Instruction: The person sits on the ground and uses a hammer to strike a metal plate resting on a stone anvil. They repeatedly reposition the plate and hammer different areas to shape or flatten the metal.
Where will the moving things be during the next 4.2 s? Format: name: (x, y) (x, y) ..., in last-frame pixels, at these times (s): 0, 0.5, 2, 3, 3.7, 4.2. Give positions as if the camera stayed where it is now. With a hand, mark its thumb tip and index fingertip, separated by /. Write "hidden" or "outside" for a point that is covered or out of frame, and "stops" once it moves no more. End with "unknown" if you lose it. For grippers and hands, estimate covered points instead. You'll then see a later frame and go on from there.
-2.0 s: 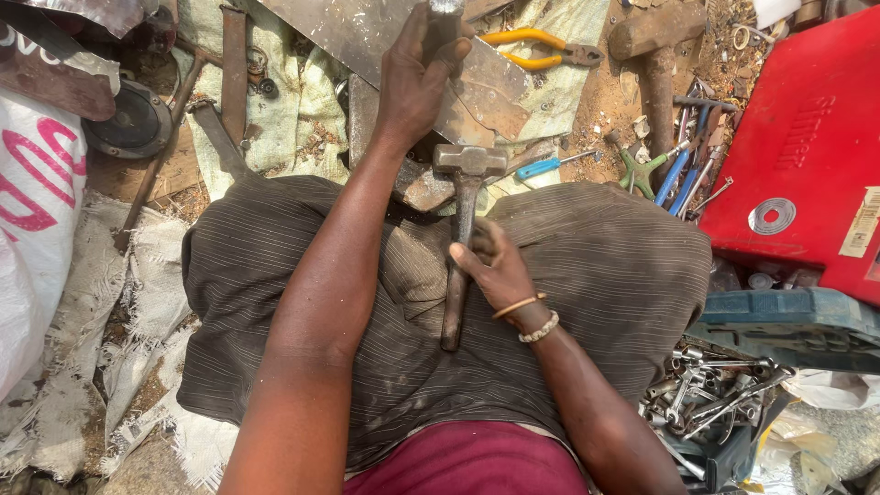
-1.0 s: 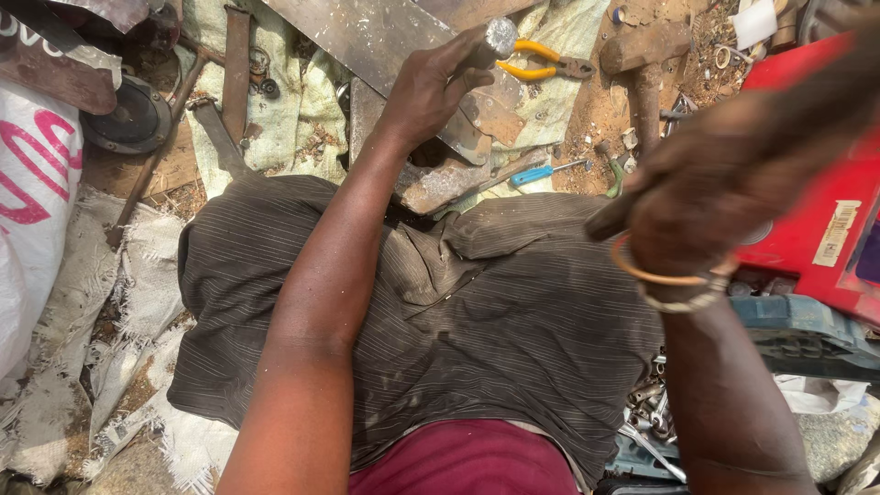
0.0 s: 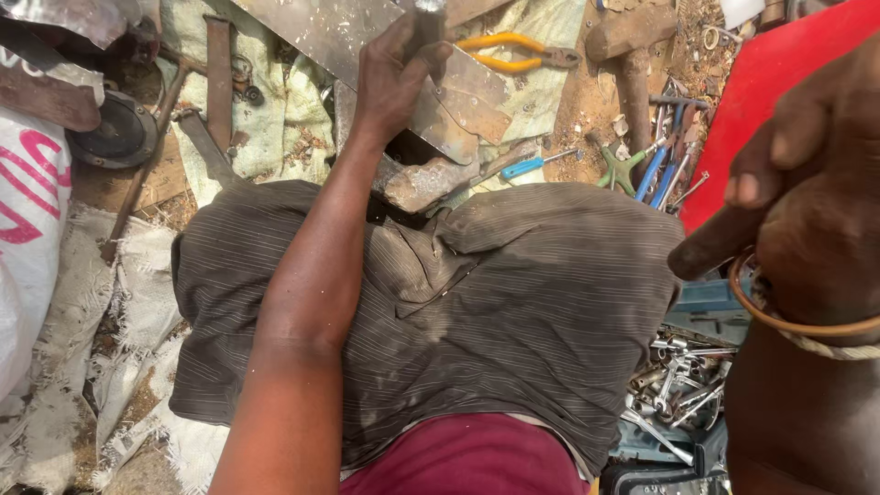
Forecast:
small steel sledge hammer: (749, 220) (733, 133) outside hidden outside (694, 372)
steel chisel: (424, 21) (465, 42) (475, 266) outside (507, 313) (508, 303)
left hand: (448, 51)/(441, 23) (467, 76)/(475, 39) (508, 278)/(488, 240) outside (516, 339)/(502, 314) (539, 327)/(517, 305)
right hand: (877, 117)/(773, 149) (678, 120)/(706, 88) outside unknown

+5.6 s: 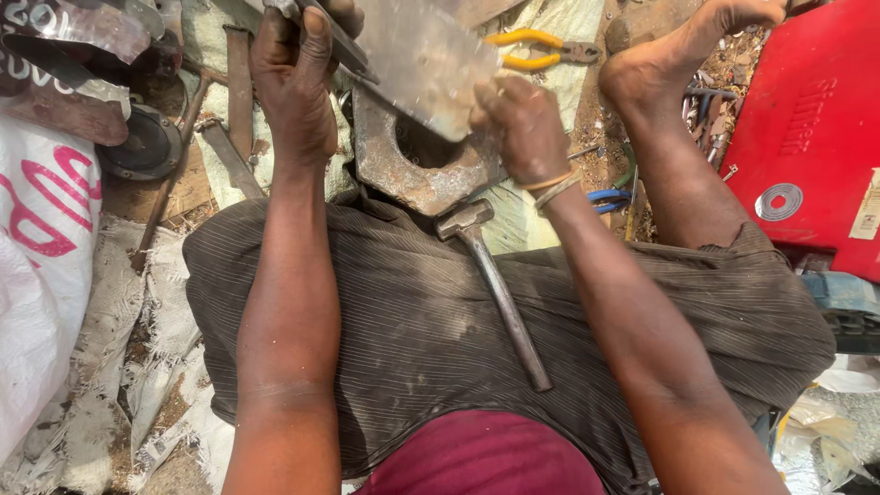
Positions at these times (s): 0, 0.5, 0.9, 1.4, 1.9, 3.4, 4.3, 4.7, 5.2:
steel chisel: (330, 34) (453, 34) (465, 31) (473, 49) (489, 63) (490, 73) (502, 74) (489, 78) (485, 87)
long grey metal sheet: (406, 48) (336, 28) (345, 32) (372, 50) stops
long blue metal punch: (509, 180) (509, 180) (509, 180) (509, 180) (509, 180) (511, 219) (585, 251) (528, 159) (526, 190)
left hand: (323, 25)/(336, 12) (480, 44)/(478, 39) (489, 47)/(486, 50) (465, 37)/(475, 18) (478, 46)/(490, 32) (521, 70)/(514, 38) (529, 85)/(513, 53) (520, 85)/(494, 66) (512, 76)/(475, 78)
right hand: (478, 107)/(481, 82) (470, 134)/(473, 97) (465, 135)/(465, 99) (487, 107)/(501, 85) (520, 130)/(528, 108) (564, 202)/(553, 187) (610, 316)/(591, 315) (528, 228)/(512, 228) (519, 241)/(507, 250)

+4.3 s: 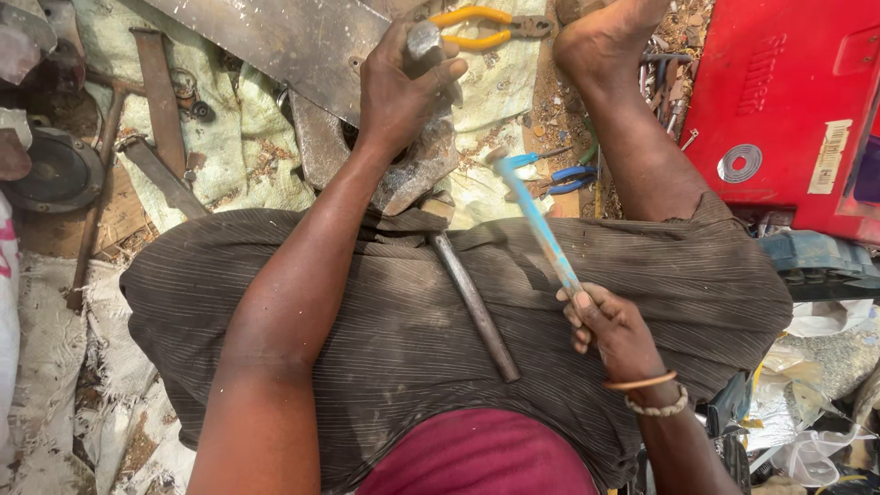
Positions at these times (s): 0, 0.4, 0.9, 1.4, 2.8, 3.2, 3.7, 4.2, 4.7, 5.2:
steel chisel: (430, 55) (415, 61) (413, 70) (454, 135) (290, 168) (298, 147) outside outside (375, 18) (385, 21)
long grey metal sheet: (296, 39) (296, 39) (296, 39) (296, 39) (296, 39) (296, 39) (296, 39) (259, 6) (241, 16) (235, 32)
small rusty metal template plate: (379, 96) (379, 96) (379, 96) (379, 96) (379, 96) (379, 96) (379, 96) (354, 57) (382, 87) (379, 91)
long blue metal punch: (539, 227) (473, 140) (476, 171) (505, 118) stops
left hand: (459, 63)/(438, 31) (448, 65)/(420, 47) (438, 57)/(402, 62) (480, 131)/(449, 119) (289, 130)/(298, 154) (272, 110)/(295, 127) outside outside (402, 28)/(396, 21) (410, 45)/(406, 20)
right hand: (570, 289)/(552, 290) (479, 212)/(464, 213) (474, 225)/(463, 236) (470, 240)/(520, 181) (423, 205)/(437, 199) (355, 305)/(372, 230) (407, 123)/(430, 79) (400, 105)/(402, 73) (403, 120)/(400, 89) (407, 145)/(418, 101)

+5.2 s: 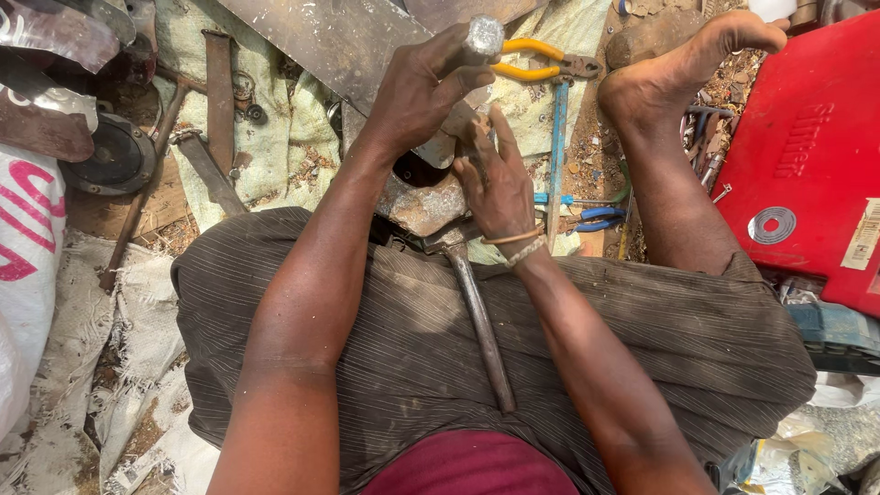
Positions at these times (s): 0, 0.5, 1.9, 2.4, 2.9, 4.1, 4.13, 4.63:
small steel sledge hammer: (476, 305) (479, 306) (845, 336) outside (643, 195) (516, 308) (516, 308) (526, 305)
steel chisel: (470, 51) (471, 35) (493, 59) (479, 55) (445, 64) (443, 65) (444, 65) (466, 79)
small rusty metal template plate: (461, 121) (464, 140) stops
left hand: (491, 78)/(490, 53) (481, 74)/(470, 3) (498, 92)/(498, 58) (492, 90)/(489, 71) (472, 86)/(462, 74) (468, 81)/(454, 50) (468, 80)/(455, 50) (480, 97)/(478, 80)
right hand: (462, 170)/(482, 130) (462, 290)/(479, 288) (758, 120)/(777, 100) (731, 170)/(708, 175) (593, 226)/(600, 240) (502, 288)/(503, 305) (501, 288)/(503, 305) (518, 289)/(520, 307)

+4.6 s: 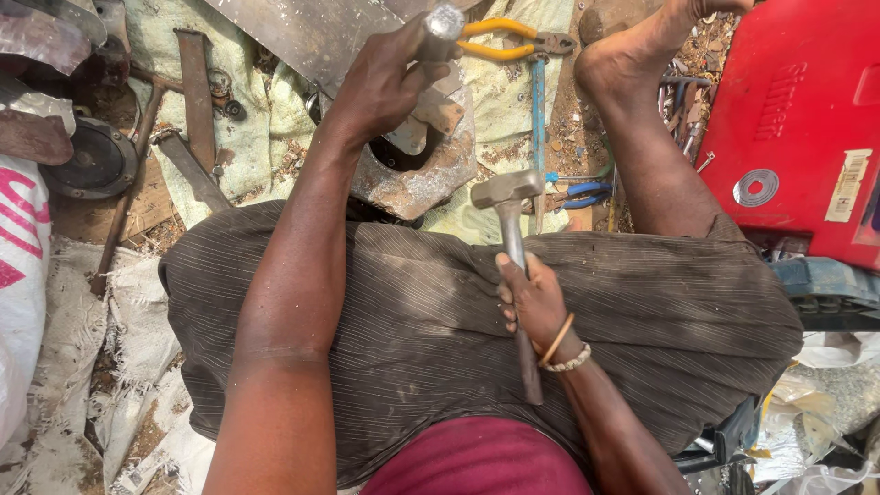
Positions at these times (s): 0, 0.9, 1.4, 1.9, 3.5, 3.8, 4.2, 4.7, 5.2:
small steel sledge hammer: (517, 268) (522, 256) (523, 259) (523, 259) (542, 246) (819, 205) (638, 80) (582, 79) (533, 69)
steel chisel: (436, 39) (395, 13) (372, 9) hidden (454, 41) (469, 24) (451, 32) (460, 35) (454, 17)
long grey metal sheet: (316, 34) (316, 34) (316, 34) (364, 25) (350, 15) stops
small rusty metal template plate: (437, 110) (437, 110) (437, 110) (424, 60) (449, 74) stops
left hand: (452, 57)/(449, 39) outside/(387, 7) outside outside/(361, 4) (461, 64)/(460, 12) (464, 55)/(462, 1) (459, 53)/(458, 5) (467, 54)/(457, 8) (461, 56)/(452, 37)
right hand: (508, 254)/(512, 272) (511, 243)/(511, 258) (449, 143)/(475, 101) (458, 107)/(474, 60) (541, 233)/(534, 237) (649, 3)/outside (647, 188)/(710, 144) (613, 161)/(655, 131) (541, 141)/(555, 149)

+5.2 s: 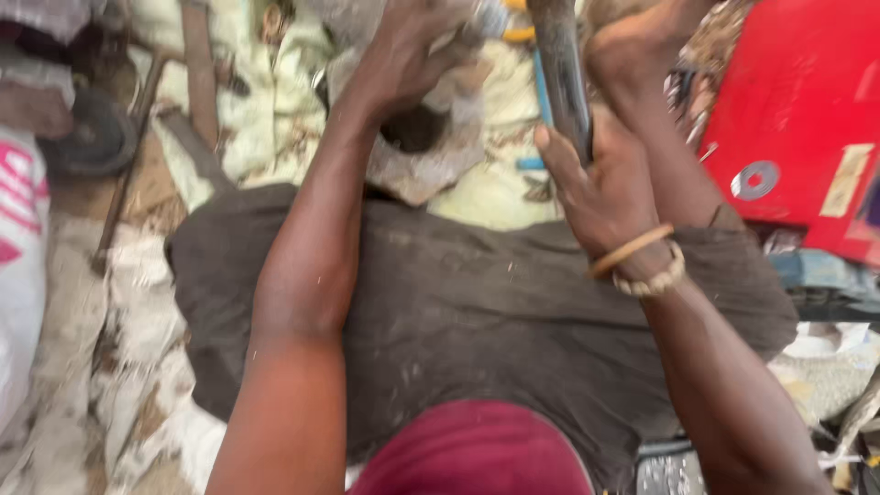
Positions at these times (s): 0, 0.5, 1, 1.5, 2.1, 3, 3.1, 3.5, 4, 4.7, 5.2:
small steel sledge hammer: (564, 83) (560, 93) (507, 286) (559, 239) (521, 274) (508, 284) stops
steel chisel: (477, 28) (462, 22) (461, 50) (465, 84) (453, 90) (501, 163) stops
small rusty metal template plate: (469, 73) (469, 73) (469, 73) (469, 73) (469, 73) (491, 72) (503, 73) (506, 67) (502, 65) (489, 86) (508, 98)
left hand: (485, 66)/(476, 47) (483, 82)/(464, 60) (474, 36)/(468, 31) (502, 102)/(482, 80) (498, 86)/(462, 75) (513, 125)/(518, 120) (505, 105)/(507, 100) (494, 80)/(499, 71) (491, 79)/(493, 71) (474, 116)/(475, 79) (506, 113)/(503, 96)
right hand: (567, 153)/(579, 162) (553, 166)/(560, 174) (502, 288)/(498, 306) (535, 267)/(535, 250) (520, 284)/(512, 275) (553, 146)/(558, 136) (549, 120)/(554, 112) (554, 96)/(556, 99) (548, 80)/(549, 82) (607, 354)/(592, 353) (697, 401)/(697, 406)

